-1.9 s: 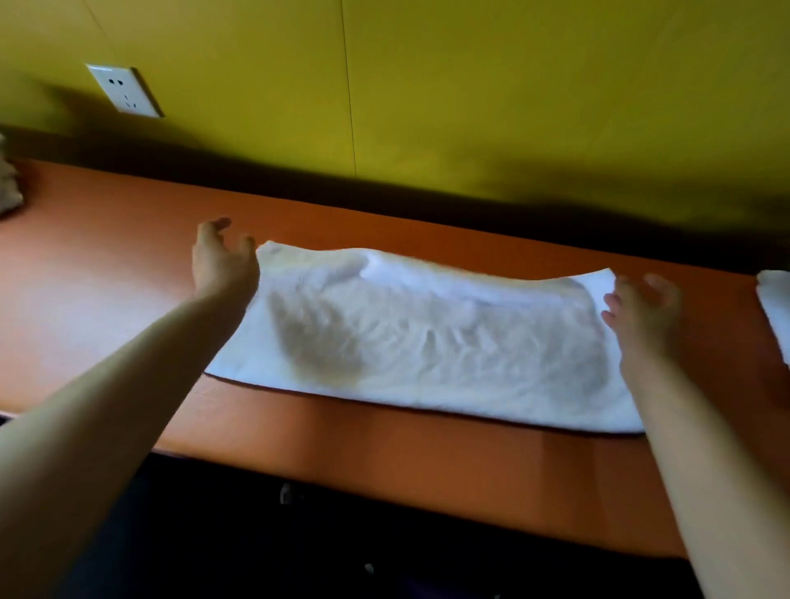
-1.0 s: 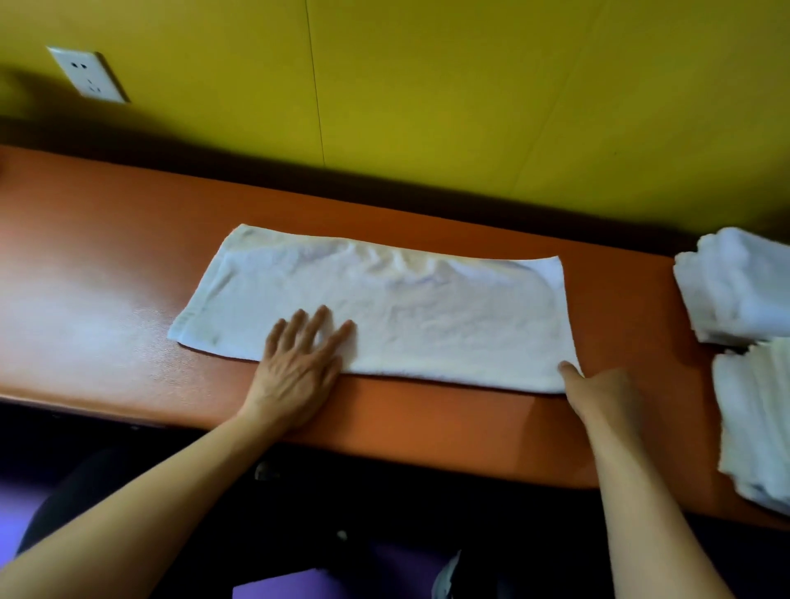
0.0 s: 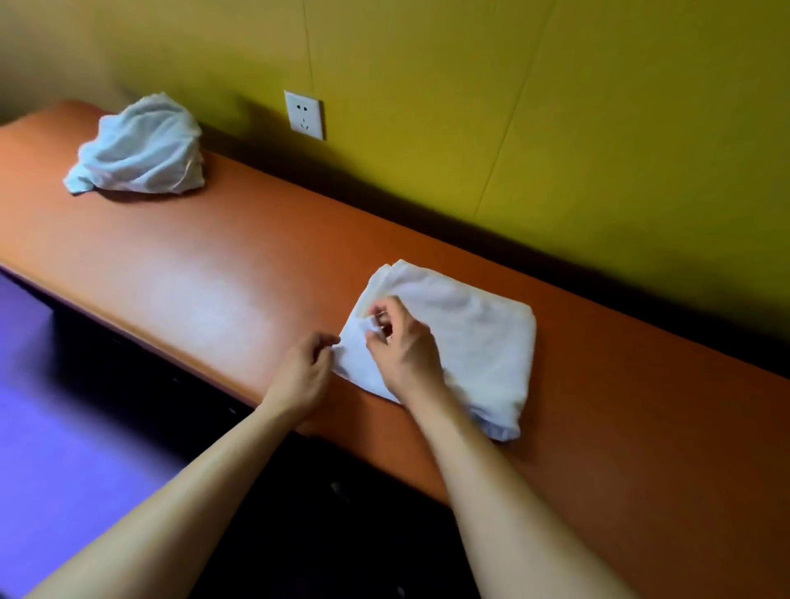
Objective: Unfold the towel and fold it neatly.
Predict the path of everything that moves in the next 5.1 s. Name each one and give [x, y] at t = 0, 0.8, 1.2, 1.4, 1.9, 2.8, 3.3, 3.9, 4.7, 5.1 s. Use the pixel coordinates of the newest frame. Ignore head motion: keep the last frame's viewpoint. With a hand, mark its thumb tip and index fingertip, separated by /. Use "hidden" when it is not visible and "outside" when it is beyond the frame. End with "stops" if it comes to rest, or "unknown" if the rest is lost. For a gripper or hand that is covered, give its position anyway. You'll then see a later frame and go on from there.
small white towel: [454, 346] [423, 348] [443, 366] [481, 390] [481, 430] [482, 432] [540, 456] outside outside outside
left hand: [326, 349]/[340, 345] [336, 362]/[329, 326] [464, 531]/[474, 458] [467, 527]/[482, 493] [435, 499]/[441, 488] [450, 427]/[416, 426] [531, 466]/[520, 474] outside outside outside
right hand: [368, 330]/[372, 317] [479, 404]/[481, 379] [517, 470]/[502, 448] [517, 523]/[511, 504] [591, 558]/[595, 535] [574, 476]/[590, 495] [669, 512]/[663, 514] outside outside outside

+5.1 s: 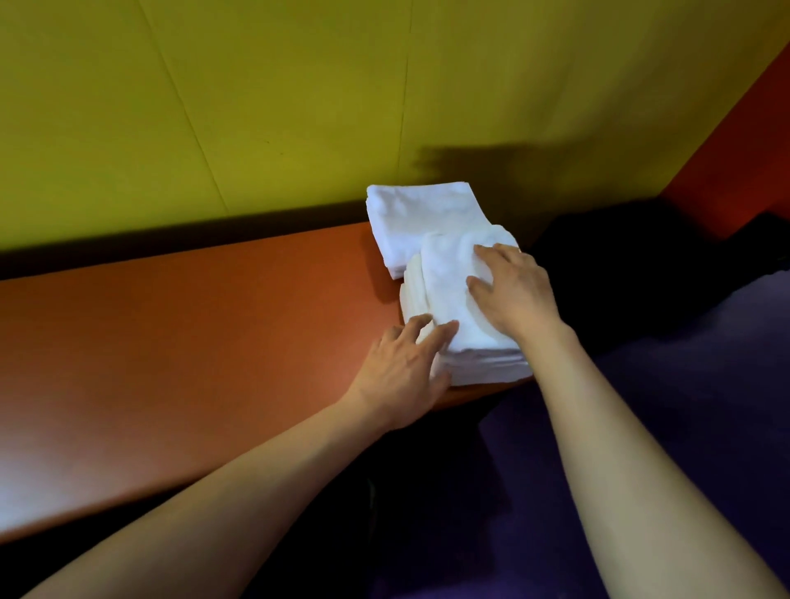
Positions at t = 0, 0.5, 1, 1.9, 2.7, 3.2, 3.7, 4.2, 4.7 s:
small white towel: [463, 290] [489, 280] stops
left hand: [447, 366]/[453, 319] [240, 395]/[240, 356] outside outside outside outside outside outside outside
right hand: [472, 275]/[482, 245] [300, 347]/[290, 310] outside outside outside outside outside outside outside

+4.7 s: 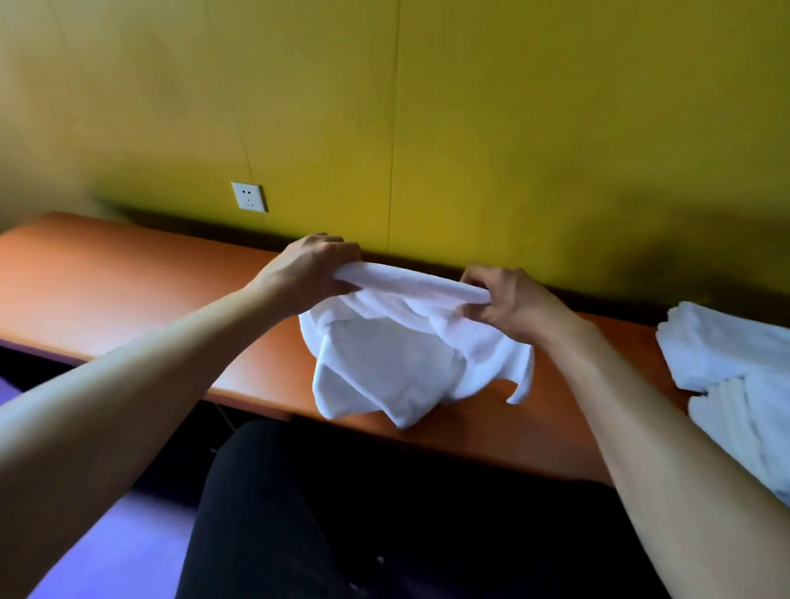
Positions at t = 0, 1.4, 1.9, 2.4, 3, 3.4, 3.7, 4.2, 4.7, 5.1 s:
white towel with embossed lettering: [401, 343] [406, 296] [412, 349] [417, 337] [425, 368] [416, 361] [434, 354] [428, 342] [370, 327] [365, 335]
right hand: [461, 311]/[470, 301] outside [657, 255]/[656, 248] [581, 277]/[582, 279] [560, 316]/[564, 301] [576, 352]/[572, 344] [584, 360]/[591, 360] [557, 325]/[556, 329] [432, 285]/[428, 282] [418, 301]/[414, 299]

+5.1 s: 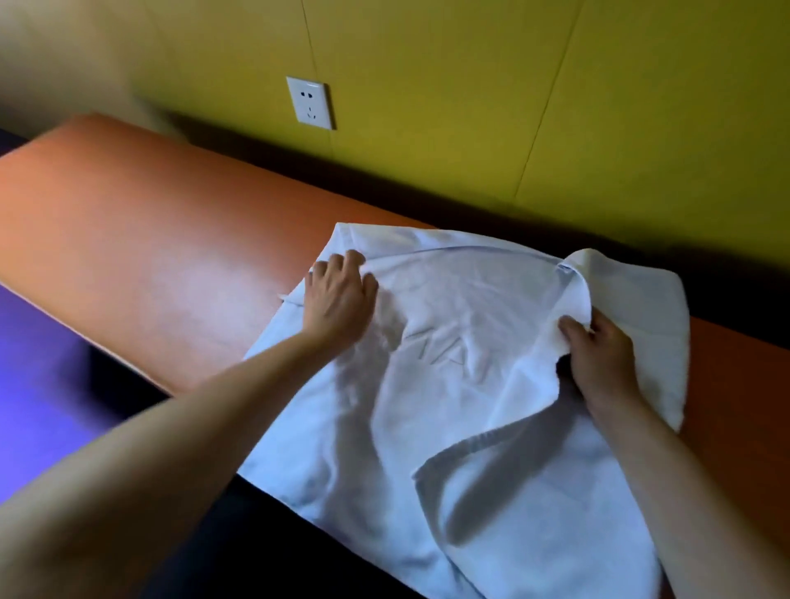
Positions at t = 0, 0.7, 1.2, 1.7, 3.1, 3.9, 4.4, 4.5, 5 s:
white towel with embossed lettering: [469, 395] [458, 379] [392, 381] [378, 376] [367, 539] [426, 374] [420, 375] [434, 386] [582, 463]
left hand: [365, 278]/[357, 269] [496, 434]/[474, 426] [348, 418]/[344, 436] [211, 418]/[200, 443] [90, 478]/[100, 481] [315, 279]/[287, 264] [435, 454]/[429, 410] [454, 459]/[437, 415] [515, 492]/[525, 443]
right hand: [567, 320]/[559, 314] [573, 298]/[562, 327] [508, 177]/[499, 207] [365, 286]/[375, 260] outside [568, 301]/[574, 308] [506, 377]/[503, 343] [519, 398]/[522, 360] [601, 587]/[641, 565]

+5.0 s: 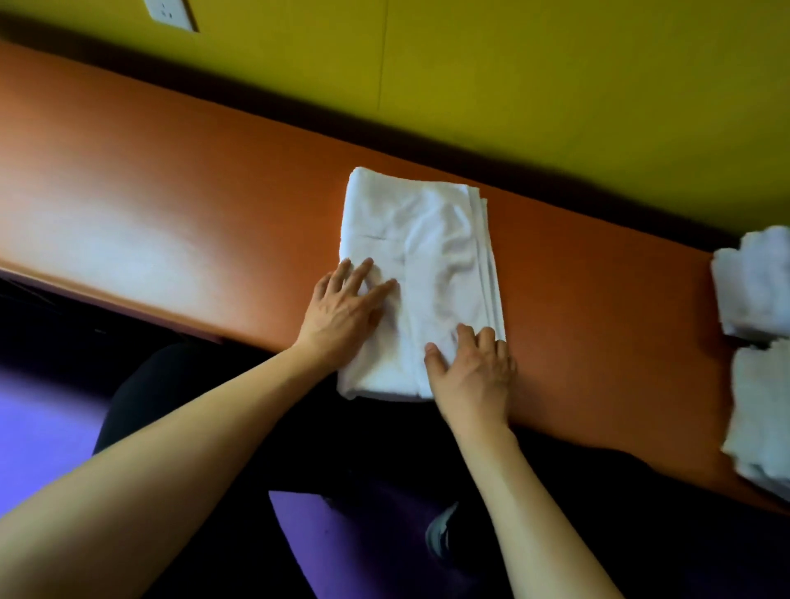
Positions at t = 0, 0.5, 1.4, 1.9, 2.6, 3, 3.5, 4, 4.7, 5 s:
white towel with embossed lettering: [420, 284] [425, 291] [420, 370] [431, 340] [414, 352] [459, 344] [706, 350] outside outside outside
left hand: [378, 312]/[385, 281] [339, 394]/[374, 356] [338, 314]/[333, 323] [356, 284]/[325, 264] [352, 323]/[345, 343] [430, 285]/[425, 309] [700, 273]/[732, 289] outside outside/[778, 244] outside
right hand: [431, 353]/[457, 340] [422, 397]/[444, 347] [472, 432]/[477, 412] [494, 340]/[522, 340] [476, 368]/[477, 371] [549, 346]/[548, 349] outside outside outside outside

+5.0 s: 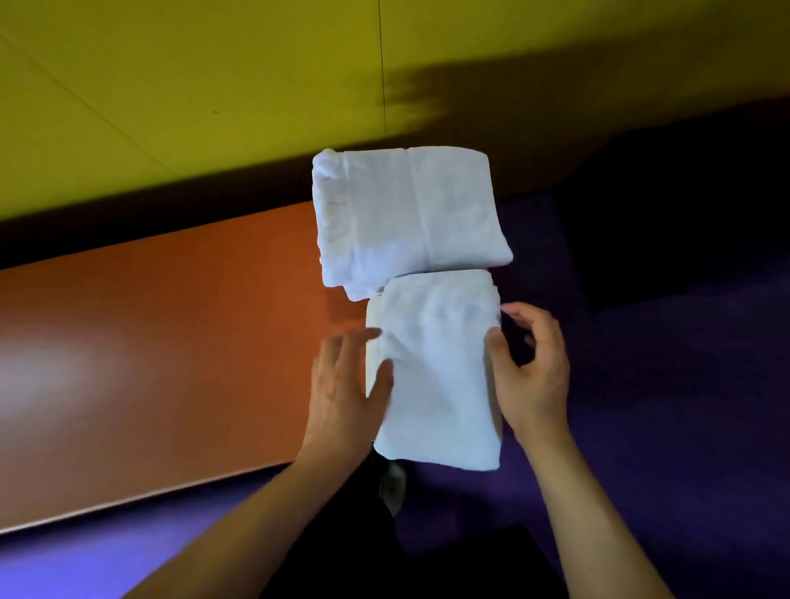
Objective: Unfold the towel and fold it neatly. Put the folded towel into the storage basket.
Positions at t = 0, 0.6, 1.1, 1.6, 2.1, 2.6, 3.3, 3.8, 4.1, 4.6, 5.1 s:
small white towel: [438, 368] [438, 357] [460, 401] [476, 388] [724, 322] outside outside [760, 188] [725, 201] [737, 197] outside
stack of folded white towels: [431, 373] [427, 359] [443, 405] [455, 392] [668, 332] outside outside [747, 197] [714, 209] [729, 203] outside
left hand: [388, 365]/[379, 331] [427, 397]/[419, 353] [427, 421]/[440, 402] [449, 407]/[453, 377] [688, 349]/[676, 313] outside outside [741, 208]/[737, 195] [726, 216]/[704, 204] [721, 210]/[716, 195] outside/[784, 133]
right hand: [495, 333]/[505, 309] [445, 386]/[470, 333] [472, 429]/[497, 381] [484, 419]/[514, 377] [724, 364]/[762, 312] outside outside [765, 197]/[768, 171] [728, 208]/[728, 184] [743, 200]/[745, 174] outside

